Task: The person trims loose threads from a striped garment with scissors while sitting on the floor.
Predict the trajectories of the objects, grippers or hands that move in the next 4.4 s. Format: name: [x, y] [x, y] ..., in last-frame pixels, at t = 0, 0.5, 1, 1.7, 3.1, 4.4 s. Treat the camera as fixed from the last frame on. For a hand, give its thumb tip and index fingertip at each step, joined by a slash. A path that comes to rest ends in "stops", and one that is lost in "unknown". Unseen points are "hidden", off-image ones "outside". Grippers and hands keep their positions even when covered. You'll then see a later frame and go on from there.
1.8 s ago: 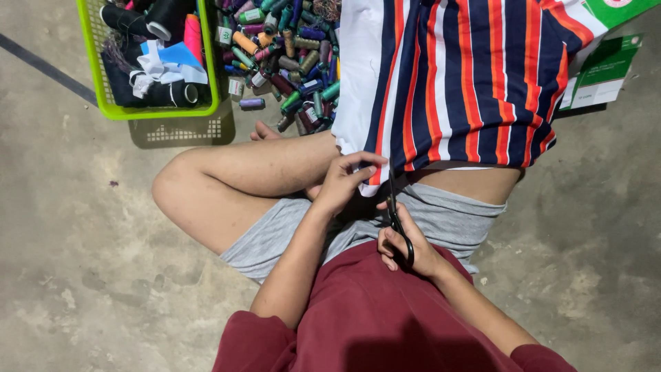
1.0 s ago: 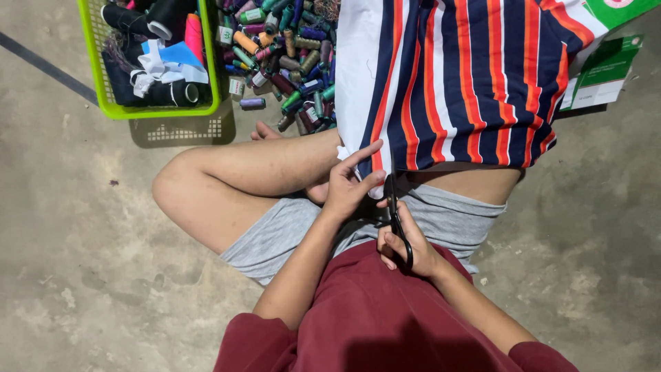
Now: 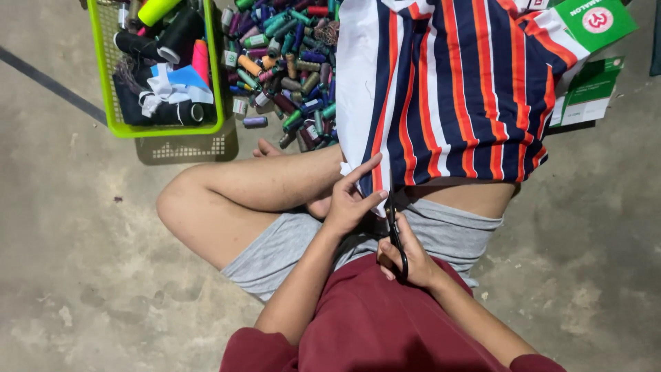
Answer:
navy, orange and white striped garment: [449, 91] [448, 89] [449, 89] [444, 75] [479, 56] [444, 105]
black scissors: [395, 231] [396, 229] [396, 231] [400, 221] outside [611, 186]
left hand: [386, 194]/[377, 155] [386, 193]/[376, 153] [387, 194]/[377, 151] [390, 174]/[378, 128] [373, 147]/[361, 93] [381, 189]/[358, 150]
right hand: [382, 244]/[378, 217] [382, 241]/[378, 213] [381, 240]/[378, 213] [383, 231]/[384, 197] outside [564, 179]/[629, 166]

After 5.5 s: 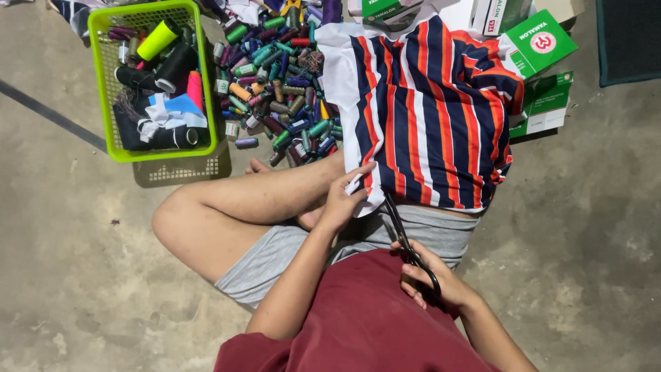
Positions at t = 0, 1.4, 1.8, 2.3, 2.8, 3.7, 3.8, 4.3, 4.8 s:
black scissors: [406, 246] [399, 247] [399, 248] [397, 248] [397, 248] [393, 246] [394, 245] stops
left hand: [367, 193]/[374, 165] [386, 210]/[374, 149] [384, 212]/[376, 150] [383, 214]/[376, 151] [385, 215]/[377, 154] [379, 190]/[375, 154] [376, 191]/[373, 153] [378, 198]/[369, 149] [379, 204]/[372, 152]
right hand: [402, 266]/[391, 250] [383, 255]/[383, 221] [383, 257]/[383, 225] [380, 256]/[382, 225] [378, 253]/[380, 224] [379, 259]/[377, 229] [378, 259]/[379, 238] [378, 254]/[376, 222] [376, 253]/[375, 220]

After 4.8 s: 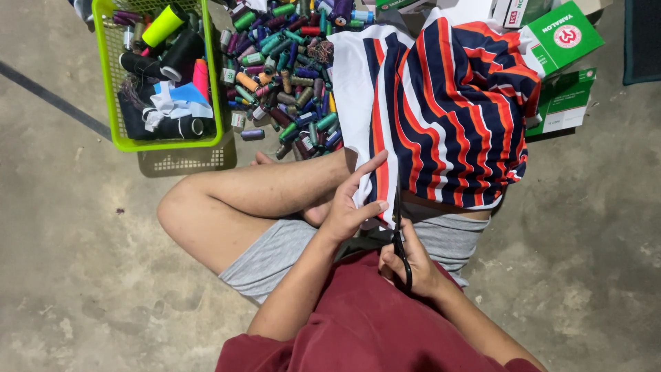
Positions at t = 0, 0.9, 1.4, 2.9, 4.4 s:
black scissors: [400, 242] [397, 242] [396, 242] [394, 236] [390, 233]
left hand: [388, 206]/[383, 151] [383, 207]/[380, 150] [375, 208]/[371, 141] [375, 181]/[378, 149] [378, 195]/[365, 149]
right hand: [383, 254]/[382, 220] [380, 251]/[380, 220] [382, 252]/[377, 224] [380, 249]/[377, 226] [376, 247]/[372, 209]

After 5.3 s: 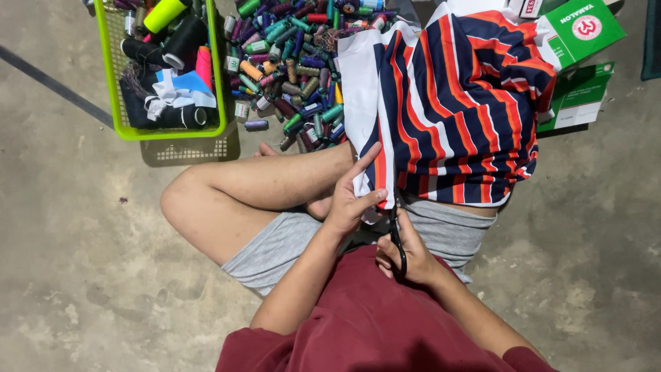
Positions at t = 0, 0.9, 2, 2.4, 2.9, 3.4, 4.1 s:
black scissors: [396, 228] [394, 227] [396, 225] [396, 225] [397, 225] [449, 213] [501, 174]
left hand: [386, 192]/[374, 145] [380, 176]/[373, 149] [384, 195]/[371, 144] [383, 197]/[372, 145] [378, 177]/[380, 153] [347, 160]/[342, 139] [304, 149]/[281, 135]
right hand: [380, 239]/[375, 213] [380, 242]/[375, 217] [383, 239]/[379, 208] [381, 238]/[378, 211] [380, 236]/[377, 211] [422, 220]/[443, 189] [486, 196]/[505, 160]

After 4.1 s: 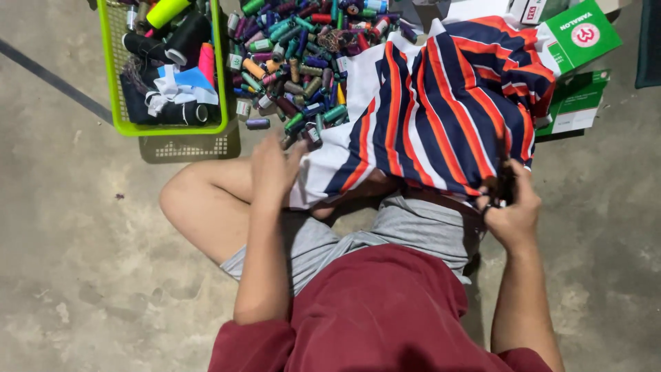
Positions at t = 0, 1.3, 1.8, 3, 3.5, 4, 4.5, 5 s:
navy, orange and white striped garment: [439, 114] [446, 112] [447, 111] [452, 111] [465, 117] [464, 124] [463, 129] [461, 129]
black scissors: [503, 174] [405, 222] [398, 216] [404, 232] [409, 249] [412, 260] stops
left hand: [307, 145]/[284, 131] [375, 166]/[359, 146] [371, 170]/[355, 147] [387, 169]/[377, 122] [397, 183]/[383, 118] [402, 207]/[383, 133] [402, 214]/[382, 146] [400, 221]/[382, 156]
right hand: [487, 196]/[507, 160] [403, 239]/[389, 222] [393, 227]/[380, 212] [395, 255]/[384, 224] [393, 278]/[387, 231] [395, 295]/[392, 238] [390, 297]/[399, 257] [383, 294]/[404, 264]

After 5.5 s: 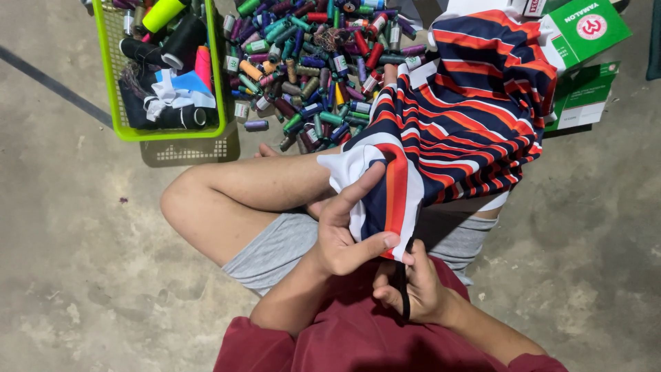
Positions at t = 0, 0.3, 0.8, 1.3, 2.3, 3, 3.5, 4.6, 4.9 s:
navy, orange and white striped garment: [454, 136] [456, 136] [455, 134] [456, 135] [456, 132] [448, 128] [466, 73] [429, 123] [428, 125]
black scissors: [402, 270] [402, 271] [400, 264] [407, 271] [405, 267] [440, 182] outside [389, 151] [388, 156]
left hand: [394, 236]/[376, 169] [395, 240]/[377, 172] [389, 225]/[375, 163] [389, 239]/[365, 171] [386, 235]/[380, 198] [326, 159]/[328, 147] [299, 113]/[302, 78] [331, 192]/[289, 183] [335, 183]/[323, 182]
right hand: [375, 294]/[395, 268] [376, 293]/[396, 267] [376, 288]/[397, 267] [389, 307]/[398, 276] [385, 293]/[399, 267] [445, 189]/[448, 162] outside [378, 164]/[389, 142] [374, 167]/[386, 143]

